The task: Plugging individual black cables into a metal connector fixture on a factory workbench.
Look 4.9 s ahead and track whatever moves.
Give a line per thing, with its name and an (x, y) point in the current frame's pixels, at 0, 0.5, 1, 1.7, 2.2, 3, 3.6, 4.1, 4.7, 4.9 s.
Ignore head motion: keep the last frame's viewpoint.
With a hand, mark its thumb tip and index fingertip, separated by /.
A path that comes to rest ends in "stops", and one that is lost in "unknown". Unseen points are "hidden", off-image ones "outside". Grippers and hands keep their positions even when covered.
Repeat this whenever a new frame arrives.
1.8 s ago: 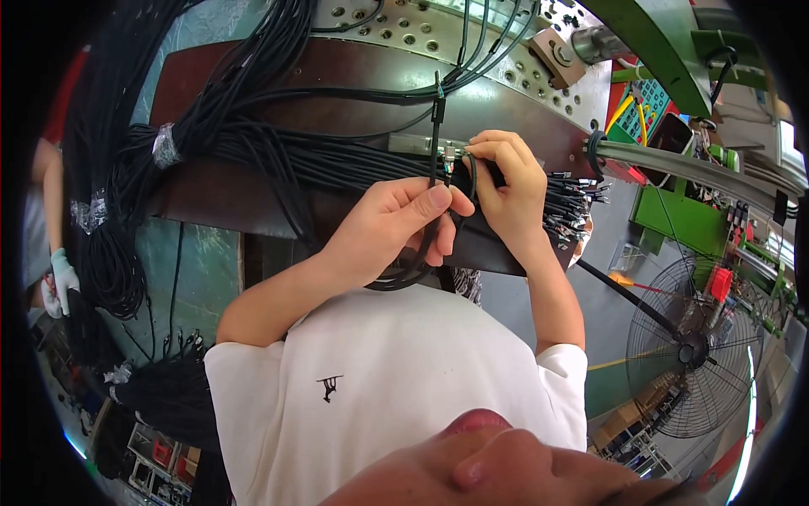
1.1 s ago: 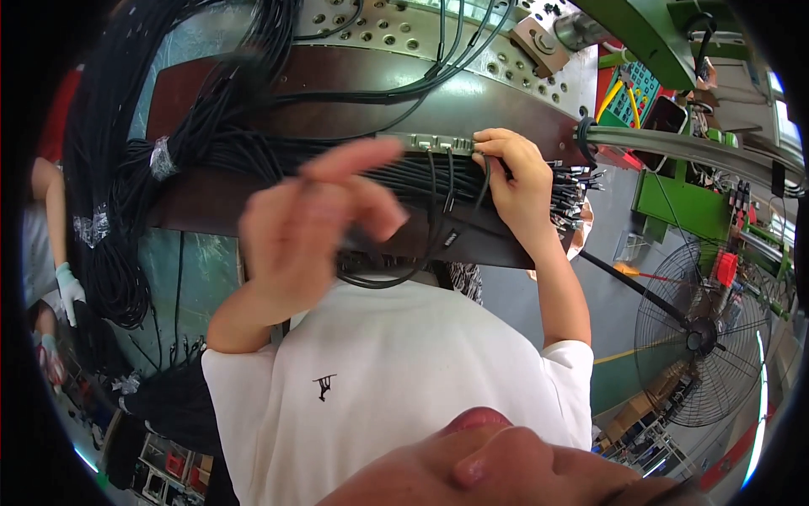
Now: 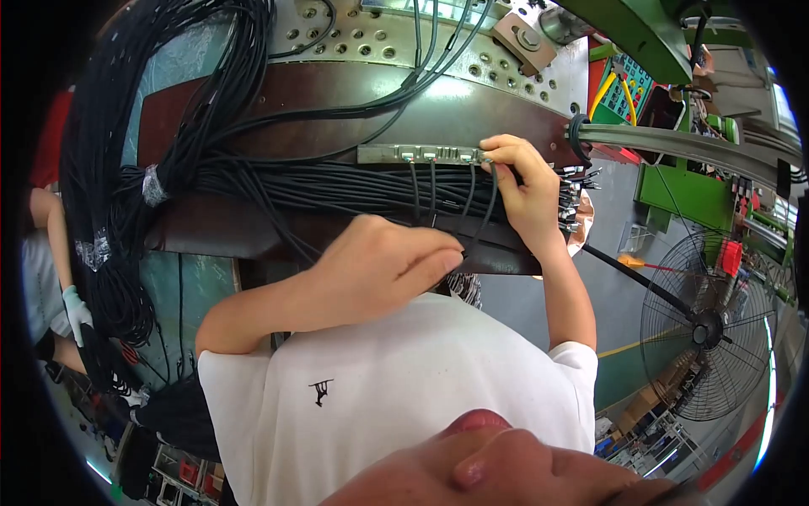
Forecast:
slotted metal fixture bar: (425, 156) (423, 153) (445, 156) (445, 156) (432, 157) (431, 118) hidden hidden hidden hidden
slotted metal fixture bar: hidden hidden outside (422, 79) (429, 86) stops
small bunch of black cables: (420, 81) (420, 81) (449, 64) hidden hidden hidden hidden hidden hidden hidden
small bunch of black cables: (449, 215) (441, 217) (450, 220) (450, 220) (427, 219) (429, 188) (433, 47) (444, 70) stops
left hand: (449, 258)/(449, 256) outside (473, 10)/(496, 46) (106, 75)/(134, 85) (396, 170)/(399, 143) (425, 149)/(438, 161) outside/(468, 11) (408, 6)/outside outside (386, 5)/outside
right hand: (491, 165)/(492, 156) (497, 169)/(496, 164) outside (483, 101)/(496, 86) (469, 174)/(482, 182) (472, 144)/(476, 118) outside (491, 20)/(482, 4) (483, 21)/(492, 15) (490, 23)/(499, 15)

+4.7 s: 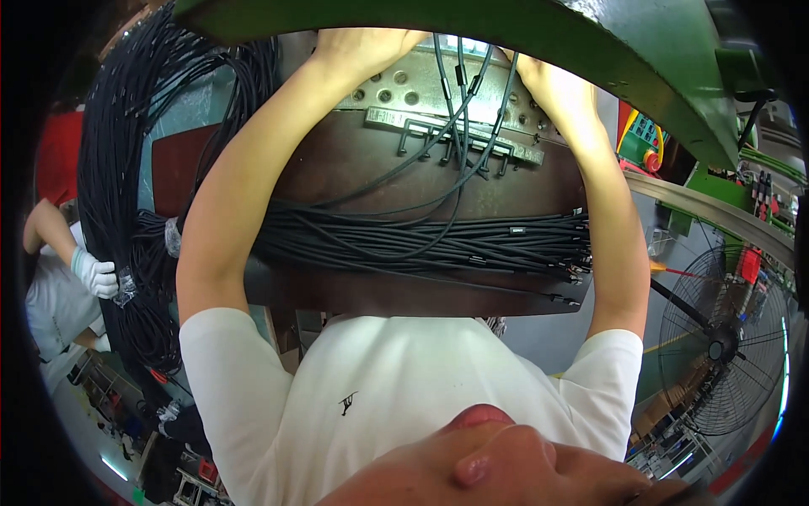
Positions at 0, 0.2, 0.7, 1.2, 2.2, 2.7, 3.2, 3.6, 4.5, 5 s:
slotted metal fixture bar: (455, 135) (455, 135) (455, 135) (455, 135) (455, 135) (469, 150) (486, 177) stops
small bunch of black cables: (470, 104) (471, 103) (468, 98) (463, 110) (463, 110) (448, 126) (430, 128) (461, 139) stops
small bunch of black cables: hidden hidden hidden hidden hidden hidden hidden hidden (544, 254) (463, 259)
black plastic molding runner: (455, 145) (455, 145) (455, 145) (455, 145) (455, 145) (471, 150) (561, 188) hidden hidden hidden
left hand: (409, 25)/(406, 12) (405, 31)/(403, 20) (413, 47)/(415, 14) (315, 277)/(308, 257) (381, 357)/(391, 326) (439, 210)/(407, 146) (432, 220)/(414, 174) (431, 244)/(437, 217) (560, 271)/(544, 272) (465, 263)/(481, 267)
right hand: (511, 49)/(520, 42) (518, 51)/(527, 41) (518, 53)/(532, 49) (531, 284)/(544, 267) (624, 259)/(637, 246) (492, 168)/(501, 128) (588, 210)/(596, 197) (524, 305)/(529, 295) (554, 294)/(549, 275) (508, 212)/(511, 187)

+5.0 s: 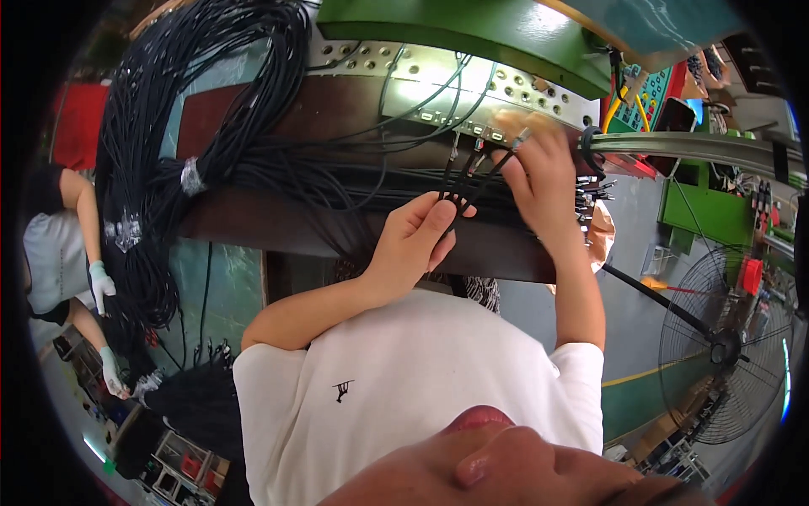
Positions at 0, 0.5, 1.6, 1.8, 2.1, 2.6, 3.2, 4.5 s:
slotted metal fixture bar: (470, 128) (455, 150) (453, 147) (448, 150) (454, 149) (460, 150) stops
small bunch of black cables: (445, 101) (445, 101) (445, 101) (445, 101) (445, 101) (445, 101) (445, 101) (461, 70)
small bunch of black cables: (449, 202) (454, 219) (436, 202) (447, 205) (459, 206) (462, 207) (467, 205) (473, 214)
left hand: (450, 202)/(467, 215) (448, 212)/(457, 222) (418, 191)/(438, 199) (419, 197)/(446, 217) (443, 203)/(469, 230) (452, 198)/(479, 230) (461, 198)/(481, 234) (473, 30)/(494, 48)
right hand: (492, 163)/(493, 139) (479, 146)/(479, 130) (467, 152)/(466, 142) (463, 153)/(464, 148) (473, 155)/(472, 143) (498, 162)/(497, 147) (498, 162)/(497, 150) (524, 57)/(523, 51)

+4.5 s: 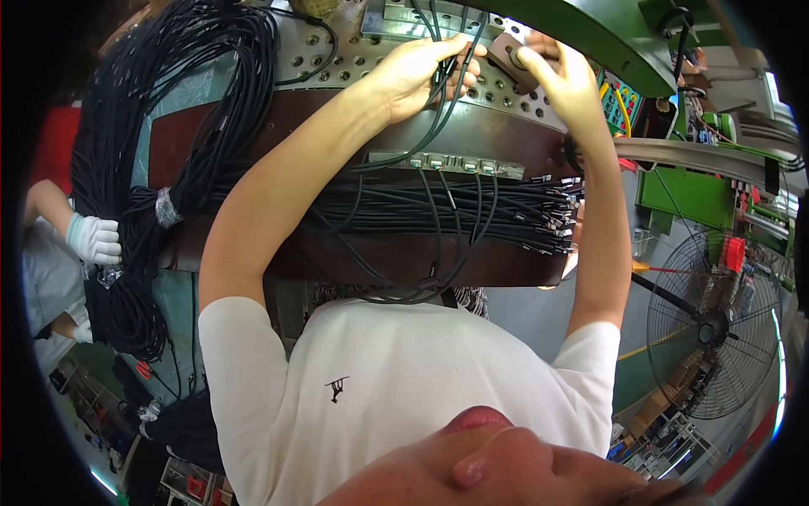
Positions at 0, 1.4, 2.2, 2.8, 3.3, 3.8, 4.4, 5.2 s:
slotted metal fixture bar: (447, 164) (452, 170) (448, 89) (444, 41) (440, 42) (437, 43) (437, 43) hidden
small bunch of black cables: (463, 225) (445, 233) (448, 70) (446, 89) (450, 86) (421, 113) stops
left hand: (463, 37)/(484, 55) (404, 180)/(404, 162) (457, 24)/(481, 53) (416, 29)/(409, 31) (406, 25)/(403, 21) (333, 179)/(359, 141) (300, 257)/(294, 247) (439, 316)/(461, 256)
right hand: (513, 63)/(512, 56) (478, 190)/(486, 195) (472, 23)/(468, 15) (489, 46)/(485, 32) (501, 46)/(506, 41) (583, 188)/(590, 163) (510, 268)/(517, 255) (499, 192)/(507, 177)

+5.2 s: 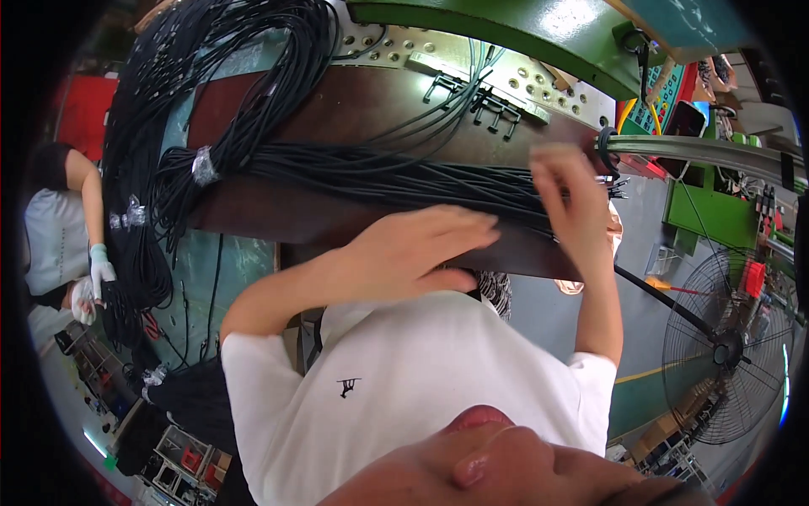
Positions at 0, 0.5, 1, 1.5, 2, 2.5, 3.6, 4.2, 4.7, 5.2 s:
slotted metal fixture bar: (478, 87) (478, 87) (478, 87) (478, 87) (478, 87) (478, 87) (484, 142) (479, 151) stops
small bunch of black cables: hidden hidden (540, 217) (580, 229) (473, 203) (465, 198) (486, 198) (478, 191) (492, 193) (497, 184)
black plastic molding runner: (474, 101) (629, 191) hidden hidden hidden hidden hidden hidden hidden hidden
left hand: (467, 292)/(492, 234) (368, 170)/(381, 141) (382, 172)/(380, 153) (582, 243)/(573, 260) (476, 216)/(487, 215) (469, 206)/(465, 208) (491, 215)/(498, 231) (477, 199)/(492, 217) (501, 204)/(511, 212) (499, 188)/(505, 199)
right hand: (530, 176)/(537, 162) (629, 206)/(640, 197) (544, 259)/(542, 240) (512, 202)/(518, 182) (519, 155)/(516, 137) (474, 206)/(481, 201) (504, 170)/(496, 158) (501, 160)/(503, 154) (511, 163)/(500, 164) (511, 181)/(515, 158)

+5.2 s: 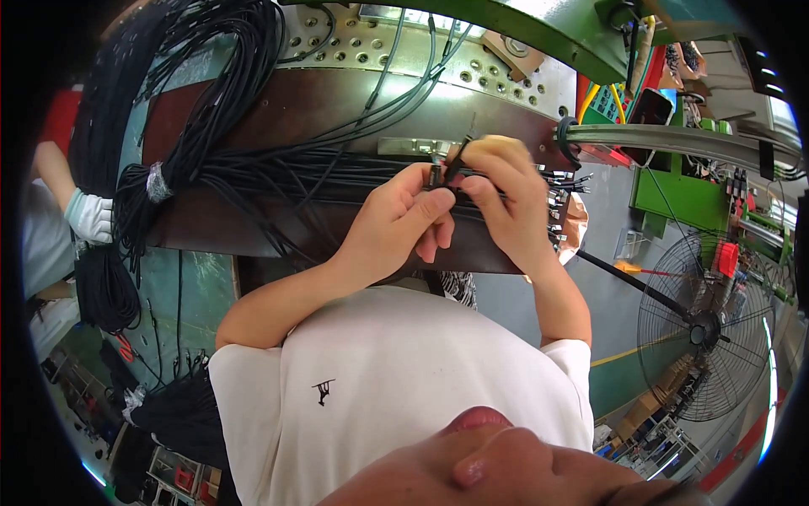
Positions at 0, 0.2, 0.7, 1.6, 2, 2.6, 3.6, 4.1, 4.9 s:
slotted metal fixture bar: (437, 148) (438, 147) (436, 149) (441, 152) (458, 150) (450, 151) (450, 151) (430, 143) (427, 22)
slotted metal fixture bar: hidden hidden (416, 14) (416, 14) (416, 14) (416, 14) (414, 61) (420, 66) (420, 66)
small bunch of black cables: (420, 81) (420, 81) (420, 81) (420, 81) (420, 81) (446, 55) (106, 101) hidden hidden
small bunch of black cables: (445, 183) (458, 199) (455, 196) (469, 194) (471, 205) (462, 207) (462, 207) (443, 204) (428, 70)
black plastic molding runner: hidden hidden hidden hidden hidden hidden (405, 58) (413, 73) (413, 73)
left hand: (447, 188)/(455, 198) (465, 215)/(471, 234) (438, 185)/(455, 212) (484, 218)/(479, 254) (436, 191)/(449, 169) (460, 19)/(480, 44) (75, 101)/(87, 100) (424, 161)/(414, 193) outside/(398, 1)
right hand: (462, 179)/(464, 155) (489, 150)/(482, 134) (487, 158)/(485, 151) (507, 162)/(514, 153) (509, 161)/(510, 154) (497, 25)/(509, 20) (444, 73)/(458, 69) (456, 152)/(456, 136) (485, 23)/(479, 10)

